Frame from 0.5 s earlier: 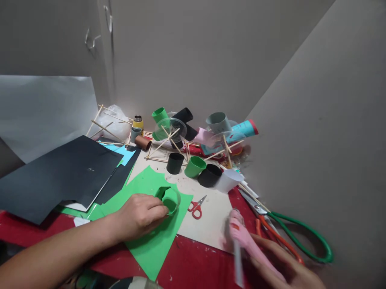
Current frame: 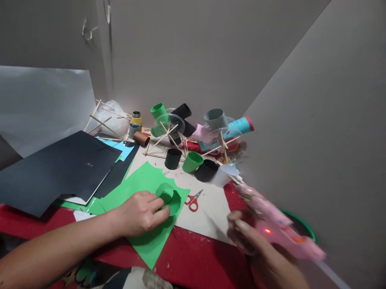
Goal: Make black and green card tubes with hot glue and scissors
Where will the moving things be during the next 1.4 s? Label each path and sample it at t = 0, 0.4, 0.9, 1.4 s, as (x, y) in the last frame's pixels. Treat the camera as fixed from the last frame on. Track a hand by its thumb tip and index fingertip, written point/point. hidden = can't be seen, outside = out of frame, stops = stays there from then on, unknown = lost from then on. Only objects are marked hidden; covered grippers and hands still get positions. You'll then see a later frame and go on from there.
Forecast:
green card tube: (168, 199) (170, 201) (191, 183) (179, 179)
pink hot glue gun: (217, 216) (198, 202) (235, 179) (215, 175)
left hand: (164, 212)/(166, 211) (170, 218)/(172, 216) (163, 186)/(164, 173) (161, 192)/(164, 173)

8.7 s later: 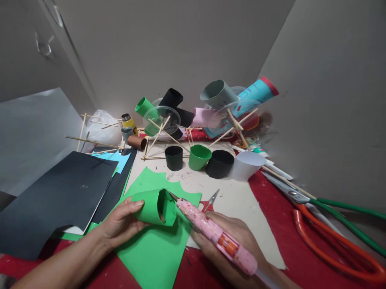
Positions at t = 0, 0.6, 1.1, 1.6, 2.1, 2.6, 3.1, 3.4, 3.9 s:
green card tube: (154, 207) (153, 204) (150, 202) (149, 200) (147, 198) (146, 196) stops
pink hot glue gun: hidden (215, 234) (214, 234) (213, 234) (213, 235) (213, 237) (212, 241) (212, 242) (212, 236)
left hand: (144, 204)/(153, 207) (141, 200)/(152, 202) (139, 198)/(150, 199) (136, 197)/(148, 198) (135, 195)/(146, 197) (134, 194)/(145, 194) (134, 193)/(144, 192) (133, 192)/(143, 190) (135, 195)/(142, 189)

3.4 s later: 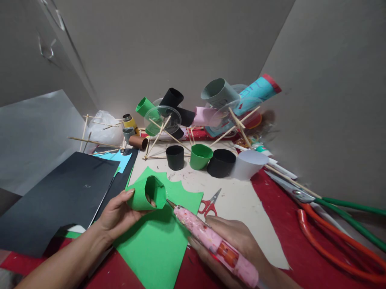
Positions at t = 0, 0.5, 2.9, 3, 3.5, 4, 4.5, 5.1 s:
left hand: (134, 191)/(144, 190) (136, 195)/(143, 189) (142, 195)/(141, 189) (142, 195)/(141, 189) (145, 196)/(145, 189) (146, 196)/(147, 191) (141, 193)/(141, 190) (145, 195)/(144, 192)
right hand: (193, 235)/(205, 250) (193, 228)/(197, 236) unknown

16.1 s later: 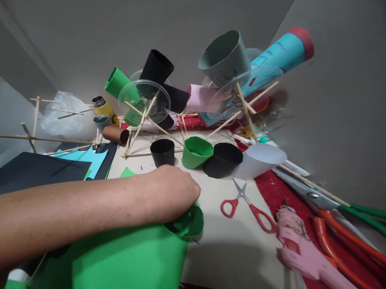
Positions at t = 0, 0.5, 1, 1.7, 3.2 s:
green card tube: (186, 220) (182, 218) (183, 222) (183, 222) (178, 215)
green card sheet: (130, 249) (130, 249) (130, 249) (126, 256) (121, 221)
left hand: (175, 200)/(182, 204) (176, 206)/(181, 201) (135, 193)/(137, 177) (103, 220)/(111, 209) (51, 232)/(88, 218)

